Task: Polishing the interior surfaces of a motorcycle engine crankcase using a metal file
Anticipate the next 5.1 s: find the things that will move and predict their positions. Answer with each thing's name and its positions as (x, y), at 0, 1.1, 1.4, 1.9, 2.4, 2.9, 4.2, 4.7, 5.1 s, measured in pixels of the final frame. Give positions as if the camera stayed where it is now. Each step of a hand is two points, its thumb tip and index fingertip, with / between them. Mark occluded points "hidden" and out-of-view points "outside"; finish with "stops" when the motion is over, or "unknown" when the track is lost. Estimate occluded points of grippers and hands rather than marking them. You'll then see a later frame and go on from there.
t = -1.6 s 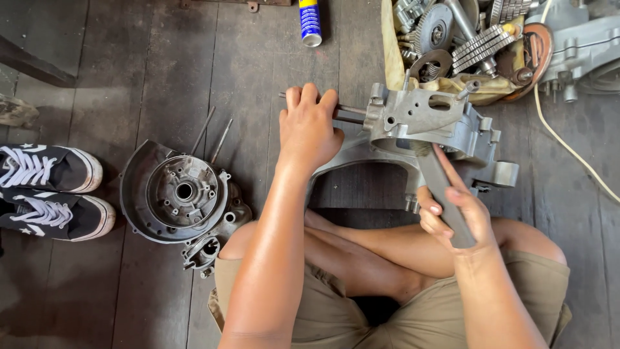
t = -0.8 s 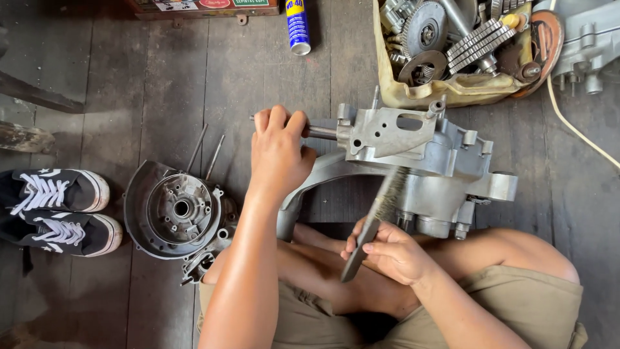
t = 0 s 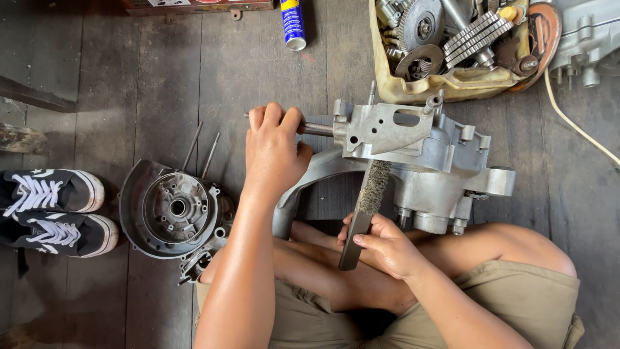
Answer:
right hand: (356, 240)/(347, 223) (353, 240)/(346, 224) (352, 240)/(345, 224) (352, 241)/(345, 225) (351, 242)/(343, 226) (350, 241)/(343, 226) (349, 244)/(340, 231) stops

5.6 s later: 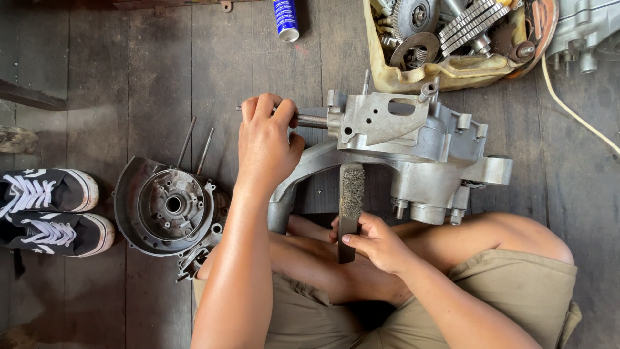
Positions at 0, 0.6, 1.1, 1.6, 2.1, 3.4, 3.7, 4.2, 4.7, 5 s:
wire brush with flat gray handle: (350, 212) (390, 190) (385, 183) (389, 176) (392, 190) (380, 194) (388, 194) (393, 172) (401, 186) (400, 183)
right hand: (342, 240)/(334, 227) (382, 236)/(399, 195) (380, 205)/(390, 166) (388, 195)/(392, 154) (402, 195)/(396, 155) (374, 217)/(385, 169) (380, 209)/(403, 171) (376, 189)/(400, 144) (404, 196)/(403, 156) (415, 187)/(400, 162)

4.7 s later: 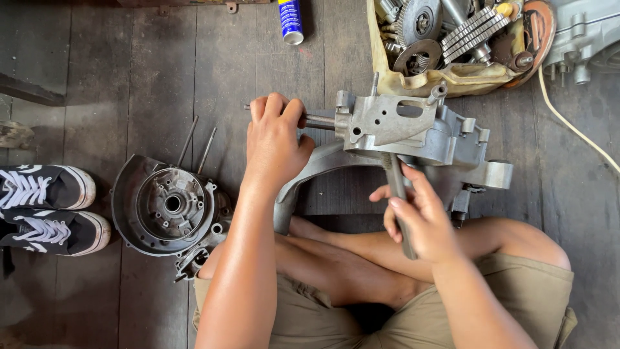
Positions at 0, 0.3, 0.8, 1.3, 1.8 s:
wire brush with flat gray handle: (398, 189) (398, 186) (391, 171) stops
right hand: (401, 199)/(401, 159) (412, 190)/(398, 165) (391, 194)/(393, 152) (405, 186)/(390, 163) (390, 185)/(390, 151)

